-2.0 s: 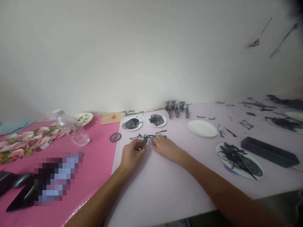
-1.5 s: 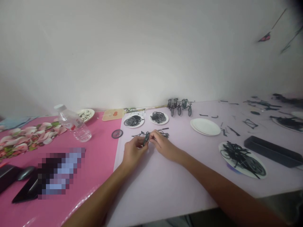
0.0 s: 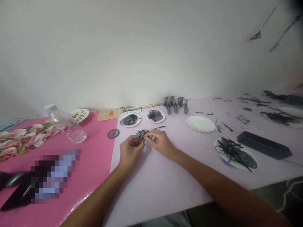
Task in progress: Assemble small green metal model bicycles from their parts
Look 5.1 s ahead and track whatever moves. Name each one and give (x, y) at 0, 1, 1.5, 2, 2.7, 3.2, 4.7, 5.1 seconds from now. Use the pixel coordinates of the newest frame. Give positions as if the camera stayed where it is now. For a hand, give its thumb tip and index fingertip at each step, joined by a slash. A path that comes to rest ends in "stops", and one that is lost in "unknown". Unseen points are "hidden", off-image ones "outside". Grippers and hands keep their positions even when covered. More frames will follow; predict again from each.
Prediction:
right hand: (146, 138)/(143, 138) (146, 139)/(145, 139) (147, 137)/(146, 140) (146, 138)/(146, 139) (147, 138)/(148, 139) (147, 139)/(148, 140) (147, 139)/(149, 143) (147, 137)/(149, 144)

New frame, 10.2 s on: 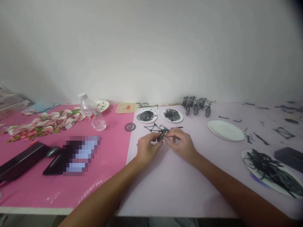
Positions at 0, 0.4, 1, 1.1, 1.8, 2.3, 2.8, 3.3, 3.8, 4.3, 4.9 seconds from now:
green model bicycle frame with wheel: (160, 132) (160, 131) (160, 131) (160, 132) (161, 132) (160, 129) (154, 121) (158, 127) (160, 126) (164, 122) (162, 124)
left hand: (161, 140)/(164, 134) (161, 140)/(163, 134) (161, 140)/(164, 134) (161, 140)/(164, 134) (163, 141)/(165, 135) (161, 138)/(162, 132) (150, 123)/(150, 122) (157, 129)/(155, 125) (155, 127)/(155, 123) (156, 128)/(147, 122) (169, 141)/(167, 135)
right hand: (166, 138)/(166, 138) (165, 138)/(166, 136) (164, 138)/(166, 137) (164, 138)/(166, 137) (165, 139)/(167, 139) (171, 132)/(170, 137) (175, 128)/(174, 119) (171, 130)/(169, 130) (173, 128)/(171, 129) (177, 127)/(174, 126) (173, 130)/(171, 128)

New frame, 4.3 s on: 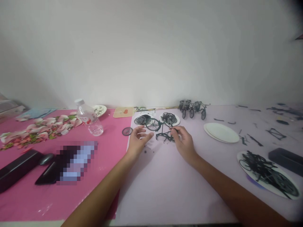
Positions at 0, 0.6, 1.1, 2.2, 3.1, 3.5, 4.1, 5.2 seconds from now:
green model bicycle frame with wheel: (160, 125) (159, 128) (158, 134) (148, 130) (146, 132) stops
small dark bicycle crank part: (142, 148) (142, 148) (142, 148) (142, 148) (142, 148) (142, 148) (142, 148) (155, 141)
left hand: (153, 132)/(144, 127) (166, 145)/(164, 139) (167, 144)/(164, 138) (151, 132)/(149, 132) (145, 134)/(145, 137) (143, 137)/(141, 140) (139, 132)/(141, 130) (156, 136)/(155, 138)
right hand: (173, 130)/(171, 129) (170, 134)/(168, 132) (162, 141)/(158, 136) (164, 142)/(163, 139) (169, 131)/(168, 131) (169, 131)/(168, 132) (168, 133)/(166, 133) (163, 143)/(163, 145)

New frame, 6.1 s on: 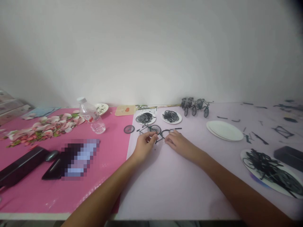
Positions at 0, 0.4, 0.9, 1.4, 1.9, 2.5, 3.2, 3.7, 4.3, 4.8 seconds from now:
left hand: (158, 135)/(158, 134) (158, 135)/(158, 135) (167, 143)/(169, 145) (167, 142)/(168, 144) (165, 141)/(167, 141) (165, 142)/(167, 140) (165, 141)/(166, 140) (164, 141)/(166, 143) (164, 141)/(166, 143) (164, 142)/(165, 140)

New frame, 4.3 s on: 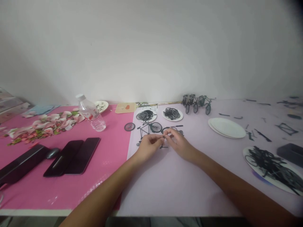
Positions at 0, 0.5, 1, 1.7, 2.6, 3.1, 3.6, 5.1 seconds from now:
small black screwdriver: (179, 126) (179, 126) (179, 126) (180, 127) (171, 132) (171, 132) (172, 132) (170, 136)
left hand: (165, 139)/(168, 140) (165, 140)/(166, 138) (165, 138)/(166, 140) (165, 137)/(164, 137) (163, 134)/(158, 134) (163, 135)/(158, 135) (162, 134)/(158, 135) (163, 137)/(162, 136)
right hand: (166, 135)/(164, 136) (165, 135)/(164, 136) (165, 135)/(163, 136) (181, 127)/(178, 127) (169, 131)/(166, 132) (169, 132)/(166, 132) (168, 132)/(166, 133) (167, 134)/(166, 138)

